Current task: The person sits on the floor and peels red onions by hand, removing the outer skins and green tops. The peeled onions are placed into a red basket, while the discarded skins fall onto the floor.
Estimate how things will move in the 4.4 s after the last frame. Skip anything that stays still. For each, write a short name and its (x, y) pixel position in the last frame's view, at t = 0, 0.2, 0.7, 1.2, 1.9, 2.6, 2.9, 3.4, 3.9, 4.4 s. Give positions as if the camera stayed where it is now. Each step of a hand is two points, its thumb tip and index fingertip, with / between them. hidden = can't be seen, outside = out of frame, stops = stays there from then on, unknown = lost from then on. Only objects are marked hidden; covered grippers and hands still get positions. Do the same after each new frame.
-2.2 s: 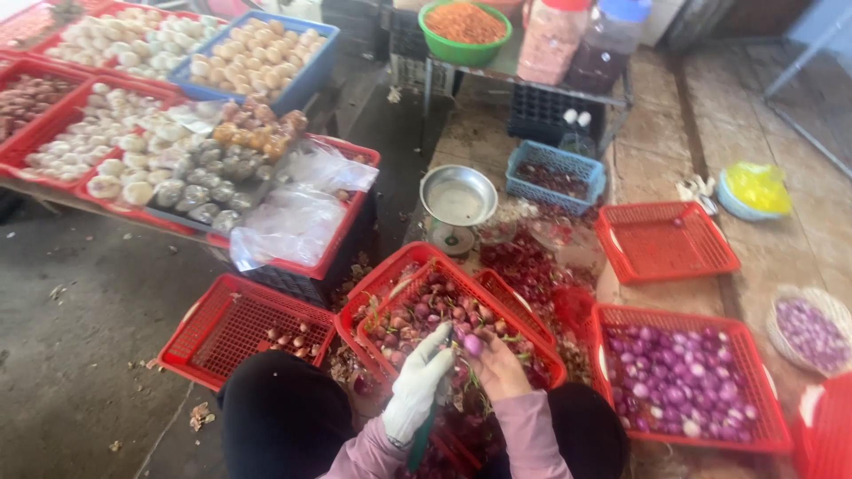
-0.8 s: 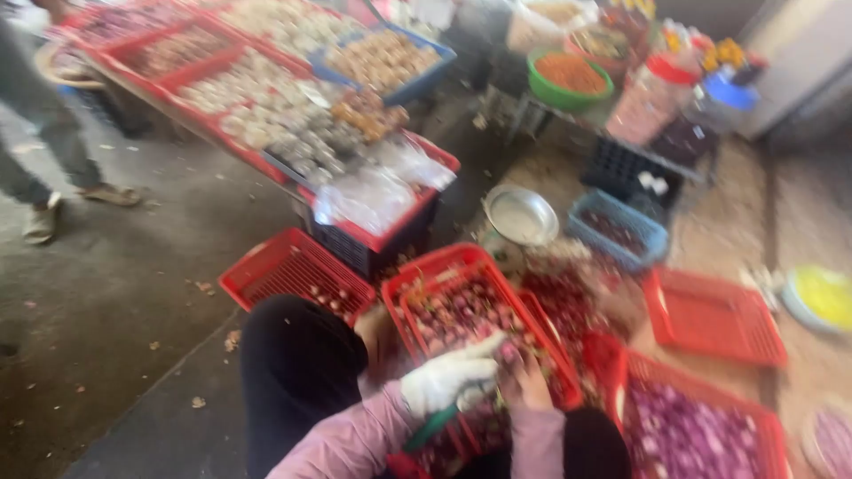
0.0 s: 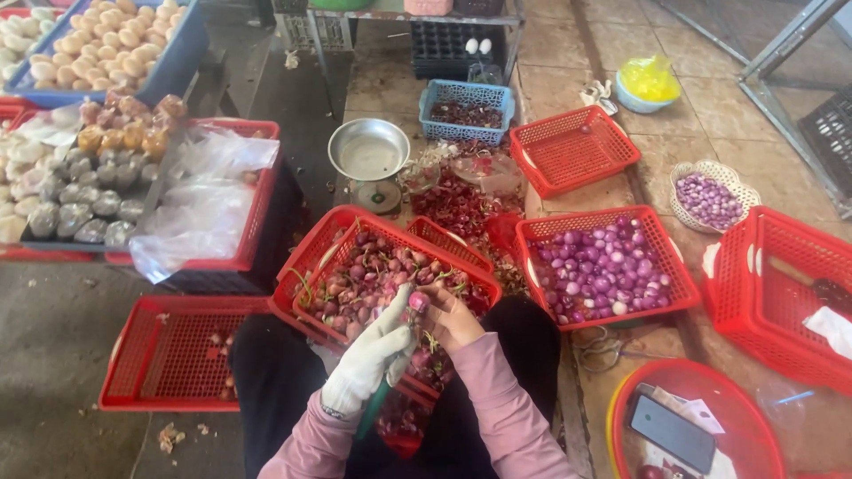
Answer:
green-handled knife: (381, 390) (384, 355) (378, 348) (379, 364) (383, 359) (387, 369) (382, 376) (382, 372) (372, 369) (372, 367)
left hand: (409, 330)/(405, 285) (393, 303)/(405, 272) (389, 300)/(401, 274) (399, 312)/(400, 279) (387, 306)/(379, 280) (405, 319)/(396, 285) (403, 323)/(399, 290) (406, 327)/(400, 293) (374, 310)/(371, 285) (371, 312)/(365, 288)
right hand: (421, 306)/(415, 288) (422, 292)/(418, 278) (414, 300)/(411, 278) (410, 303)/(410, 283) (407, 301)/(400, 284) (416, 298)/(409, 284) (411, 304)/(409, 287) (411, 306)/(407, 289) (435, 292)/(423, 280) (442, 289)/(440, 289)

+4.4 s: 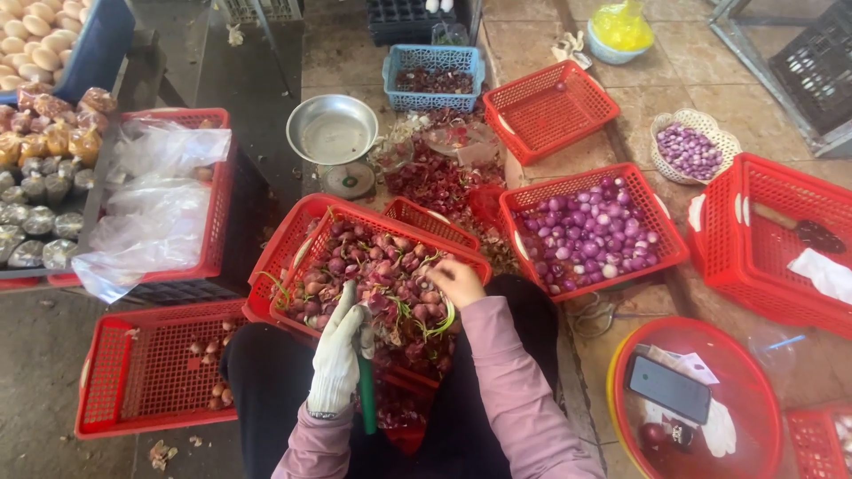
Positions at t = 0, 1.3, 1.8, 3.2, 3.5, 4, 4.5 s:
green-handled knife: (366, 367) (387, 381) (380, 383) (384, 400) stops
small red onion: (431, 274) (406, 310) (406, 309) (404, 302) (408, 300) stops
left hand: (358, 310)/(349, 283) (394, 326)/(400, 307) (395, 327)/(395, 302) (402, 328)/(394, 295) (407, 333)/(395, 295) stops
right hand: (432, 274)/(429, 274) (413, 308)/(406, 298) (407, 312)/(400, 297) (409, 302)/(402, 290) stops

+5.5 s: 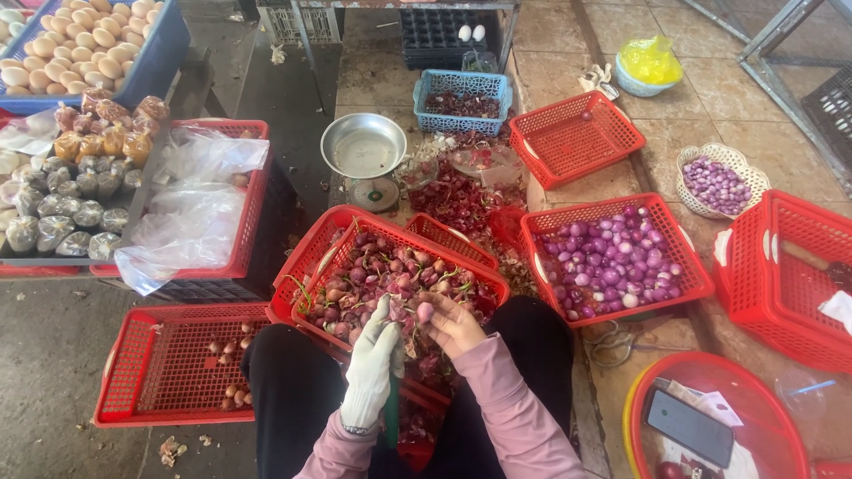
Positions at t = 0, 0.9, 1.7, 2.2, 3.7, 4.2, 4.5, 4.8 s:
green-handled knife: (393, 383) (396, 397) (388, 391) (376, 366) (397, 393) (393, 388) (398, 384) (387, 386)
small red onion: (426, 311) (425, 310) (464, 285) hidden hidden hidden hidden hidden
small red onion: hidden hidden hidden (453, 294) (424, 311) (428, 307) (432, 308) (423, 313)
left hand: (395, 327)/(386, 296) (410, 342)/(409, 302) (396, 334)/(399, 301) (376, 329)/(366, 296) (419, 343)/(408, 303) (412, 338)/(409, 316) (417, 344)/(411, 318) (400, 340)/(406, 326)
right hand: (428, 314)/(422, 296) (427, 311)/(421, 299) (472, 288)/(465, 279) (448, 293)/(449, 298) (422, 311)/(424, 302) (427, 314)/(429, 306) (430, 312)/(434, 306) (428, 315)/(421, 303)

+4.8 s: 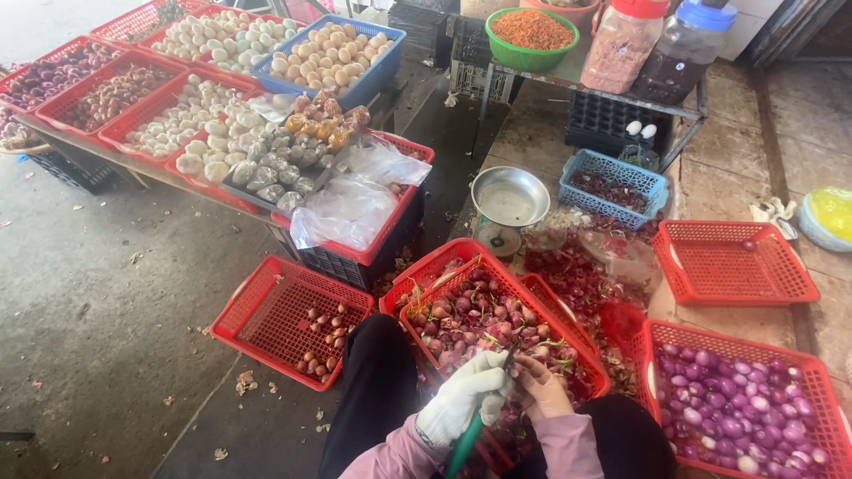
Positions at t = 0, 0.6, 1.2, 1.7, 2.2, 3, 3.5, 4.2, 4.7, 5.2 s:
left hand: (505, 381)/(513, 371) (496, 369)/(480, 327) (508, 380)/(507, 344) (519, 396)/(514, 347) (507, 377)/(502, 338) (490, 362)/(484, 327) (515, 392)/(515, 354) (516, 395)/(513, 354) (507, 379)/(511, 366) (512, 399)/(514, 351)

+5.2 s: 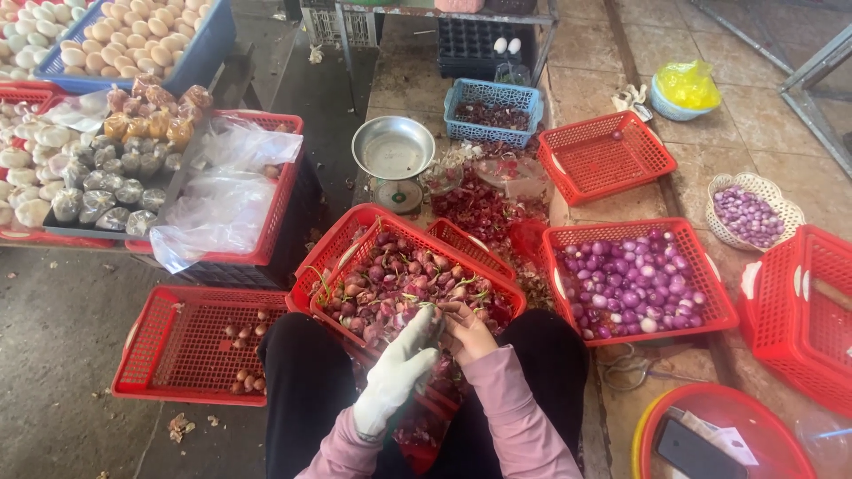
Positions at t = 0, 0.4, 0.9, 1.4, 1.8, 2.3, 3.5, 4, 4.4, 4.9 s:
left hand: (432, 356)/(426, 308) (429, 344)/(426, 309) (431, 356)/(429, 310) (433, 357)/(432, 313) (435, 351)/(432, 314) (434, 354)/(431, 316) (427, 347)/(425, 308) (418, 344)/(415, 306) (414, 339)/(403, 299) (415, 340)/(410, 302)

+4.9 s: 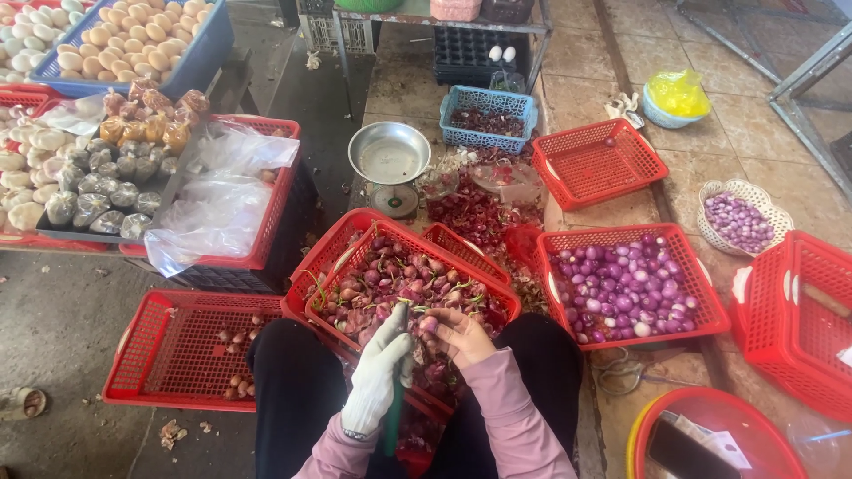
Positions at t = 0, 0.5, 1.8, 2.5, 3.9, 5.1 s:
left hand: (410, 341)/(405, 304) (413, 346)/(406, 304) (405, 344)/(402, 303) (430, 348)/(419, 315) (431, 351)/(422, 313) (433, 356)/(432, 321)
right hand: (432, 328)/(427, 312) (435, 325)/(426, 311) (447, 311)/(440, 305) (443, 336)/(431, 310) (437, 326)/(439, 312) (444, 326)/(446, 316)

